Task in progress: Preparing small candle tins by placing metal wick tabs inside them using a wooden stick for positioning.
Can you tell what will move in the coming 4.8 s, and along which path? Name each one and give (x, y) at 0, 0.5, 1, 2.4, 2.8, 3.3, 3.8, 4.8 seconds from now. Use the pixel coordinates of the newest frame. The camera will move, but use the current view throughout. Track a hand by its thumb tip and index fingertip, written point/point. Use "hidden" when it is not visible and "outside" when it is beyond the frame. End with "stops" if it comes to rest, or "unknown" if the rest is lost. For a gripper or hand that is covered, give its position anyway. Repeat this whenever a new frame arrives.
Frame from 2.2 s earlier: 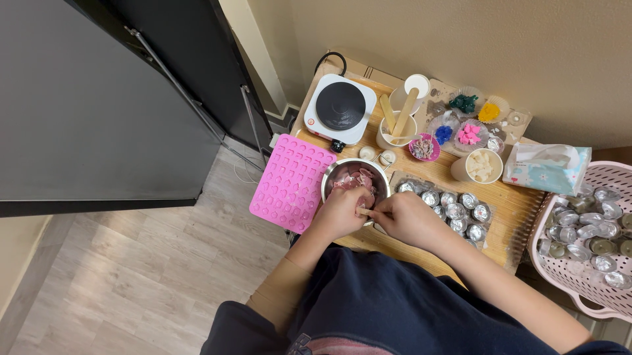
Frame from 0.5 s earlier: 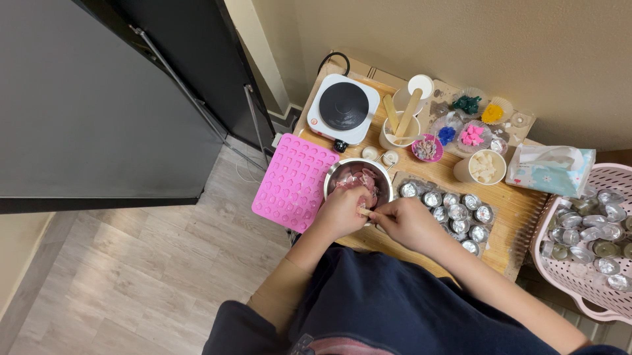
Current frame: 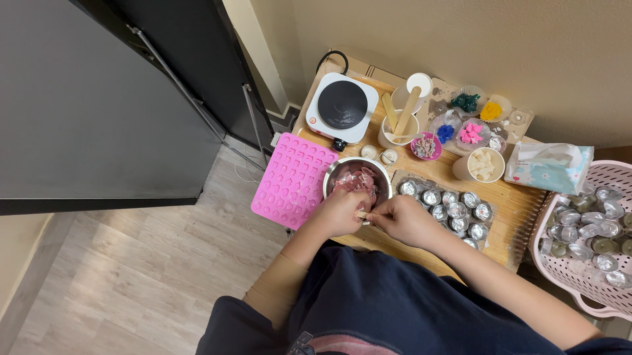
small wooden stick: (363, 215) (363, 209) (364, 203) (376, 197) (375, 196) (376, 193) (373, 193) (379, 200)
clear plastic tealight cup: (360, 206) (359, 203) (357, 197) (355, 193) (349, 190) (358, 193) (362, 197) (364, 194)
left hand: (364, 216)/(368, 207) (372, 211)/(368, 200) (366, 208)/(359, 192) (361, 203)/(359, 186) (362, 199)/(351, 179) (374, 206)/(368, 185) (370, 203)/(371, 192) (367, 197)/(369, 192)
right hand: (369, 219)/(373, 221) (364, 213)/(371, 217) (368, 207)/(367, 211) (387, 203)/(385, 197) (393, 213)/(382, 196) (396, 205)/(391, 193) (394, 211)/(387, 193) (397, 206)/(399, 202)

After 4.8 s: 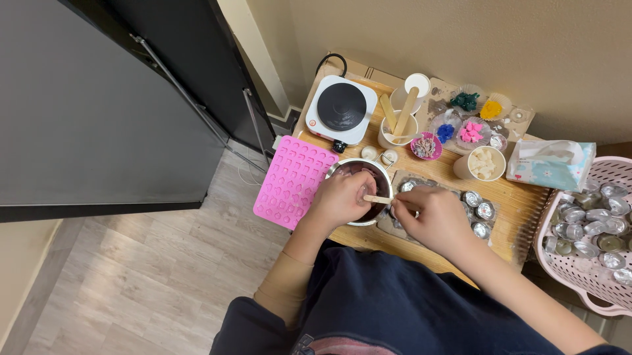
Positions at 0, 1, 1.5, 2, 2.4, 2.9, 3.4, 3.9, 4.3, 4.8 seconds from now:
small wooden stick: (378, 199) (372, 192) (370, 190) (374, 192) (371, 193) (369, 190) (386, 182) (376, 199) (372, 203) (405, 194)
clear plastic tealight cup: (363, 193) hidden hidden hidden hidden hidden (343, 181) (330, 179) (335, 179) (358, 187)
left hand: (367, 197)/(369, 191) (363, 187)/(365, 173) (364, 187)/(366, 177) (369, 186)/(366, 175) (372, 187)/(365, 176) (376, 186)/(368, 175) (360, 181)/(346, 169) (352, 184)/(336, 171) (355, 186)/(339, 171) (369, 196)/(361, 174)
right hand: (396, 204)/(398, 201) (385, 196)/(388, 214) (383, 194)/(384, 210) (387, 196)/(390, 206) (384, 196)/(386, 209) (382, 194)/(383, 207) (402, 191)/(402, 198) (395, 216)/(385, 198) (397, 223)/(382, 204) (415, 204)/(413, 197)

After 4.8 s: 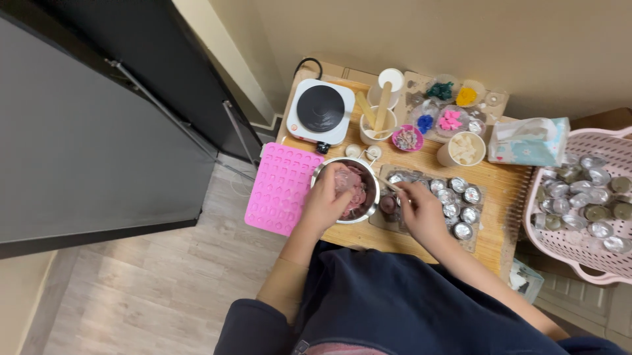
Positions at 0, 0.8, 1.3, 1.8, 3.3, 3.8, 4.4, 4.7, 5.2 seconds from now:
small wooden stick: (389, 184) (463, 202) (461, 198) (425, 186) (360, 197) (356, 200) (356, 200) (351, 201) (357, 200)
clear plastic tealight cup: (342, 182) (386, 202) (409, 212) (409, 212) hidden hidden hidden hidden hidden
metal tealight tin: (387, 204) hidden hidden (391, 191) (356, 188) (352, 190) (353, 190) (348, 192) (348, 196)
left hand: (353, 190)/(343, 170) (406, 209)/(421, 194) (390, 200)/(389, 190) (397, 205)/(399, 181) (364, 195)/(359, 182) (360, 197)/(355, 184) (363, 200)/(355, 183) (359, 199)/(353, 184) (358, 211)/(361, 187)
right hand: (400, 194)/(397, 187) (464, 215)/(460, 216) (463, 212)/(457, 215) (434, 201)/(430, 203) (370, 202)/(380, 208) (363, 205)/(369, 209) (361, 205)/(366, 209) (358, 204)/(362, 208) (363, 201)/(366, 215)

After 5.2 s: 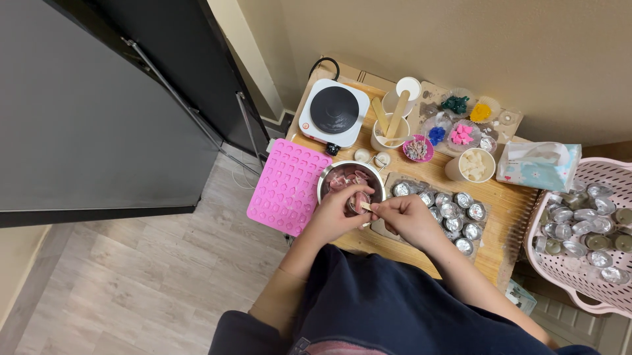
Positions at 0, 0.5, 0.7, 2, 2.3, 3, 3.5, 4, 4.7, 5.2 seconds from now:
small wooden stick: (367, 206) (369, 198) (370, 195) (359, 200) (378, 187) (384, 174) (413, 183) (381, 185) (356, 198) (358, 201)
metal tealight tin: (358, 202) (343, 196) (342, 196) (347, 197) (344, 195) (332, 194) (331, 193) (344, 192) (347, 201) (344, 200)
left hand: (369, 218)/(373, 194) (357, 207)/(351, 184) (355, 206)/(349, 183) (358, 206)/(346, 190) (355, 204)/(346, 185) (345, 201)/(338, 186) (345, 201)/(338, 185) (353, 204)/(352, 177) (362, 218)/(341, 192) (347, 211)/(339, 183)
right hand: (374, 208)/(375, 223) (378, 205)/(381, 203) (379, 204)/(383, 199) (365, 210)/(369, 209) (387, 196)/(391, 192) (384, 182)/(383, 166) (406, 185)/(409, 175) (379, 193)/(380, 182) (365, 205)/(368, 205) (367, 206)/(372, 208)

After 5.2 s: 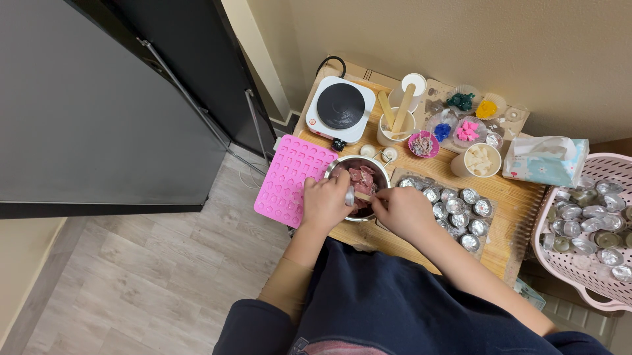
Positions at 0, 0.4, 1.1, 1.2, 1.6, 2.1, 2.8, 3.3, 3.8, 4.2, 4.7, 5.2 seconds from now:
small wooden stick: (363, 196) (368, 191) (381, 199) (382, 204) (426, 208) (465, 222) (449, 201) (410, 131) stops
metal tealight tin: (350, 195) (346, 188) (346, 186) (349, 184) (390, 194) (405, 207) (424, 222) hidden hidden hidden hidden hidden
steel melting pot with pink wax: (357, 187) (357, 187) (357, 187) (357, 187) (357, 187) (357, 187) (357, 187) (359, 191) (358, 176) (334, 119) (343, 93) (345, 92)
left hand: (352, 207)/(345, 179) (354, 202)/(344, 180) (358, 195)/(352, 174) (363, 193)/(355, 172) (399, 205)/(393, 187) (431, 238)/(442, 208) (369, 211)/(351, 184) (354, 228)/(346, 216) (342, 216)/(338, 210) (325, 164)/(318, 154) (331, 131)/(323, 128) (332, 132)/(323, 127)
right hand: (373, 201)/(377, 204) (380, 196)/(382, 196) (391, 210)/(394, 208) (392, 213)/(397, 213) (433, 218)/(435, 218) (472, 238)/(468, 233) (464, 217)/(456, 215) (426, 135)/(426, 130) (424, 139)/(429, 120) (439, 155)/(441, 140) (451, 186)/(451, 173) (434, 188)/(432, 180)

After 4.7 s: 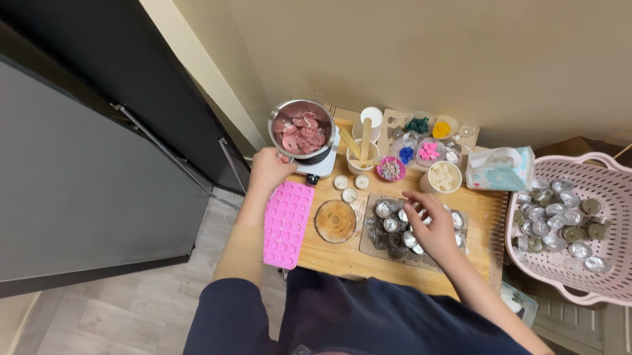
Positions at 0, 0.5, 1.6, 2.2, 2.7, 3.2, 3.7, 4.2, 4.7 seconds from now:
steel melting pot with pink wax: (302, 129) (304, 127) (304, 116) (307, 117) (304, 120) (299, 124) (303, 127) stops
left hand: (293, 166)/(285, 164) (295, 167)/(286, 163) (285, 168)/(278, 155) (289, 176)/(274, 158) (281, 179)/(279, 170) (280, 184)/(281, 177) (281, 191)/(285, 179) stops
right hand: (405, 207)/(404, 195) (394, 209)/(391, 202) (316, 166)/(314, 175) (309, 169)/(318, 176) (316, 173)/(315, 180) (302, 174)/(310, 179) (311, 177)/(309, 186) stops

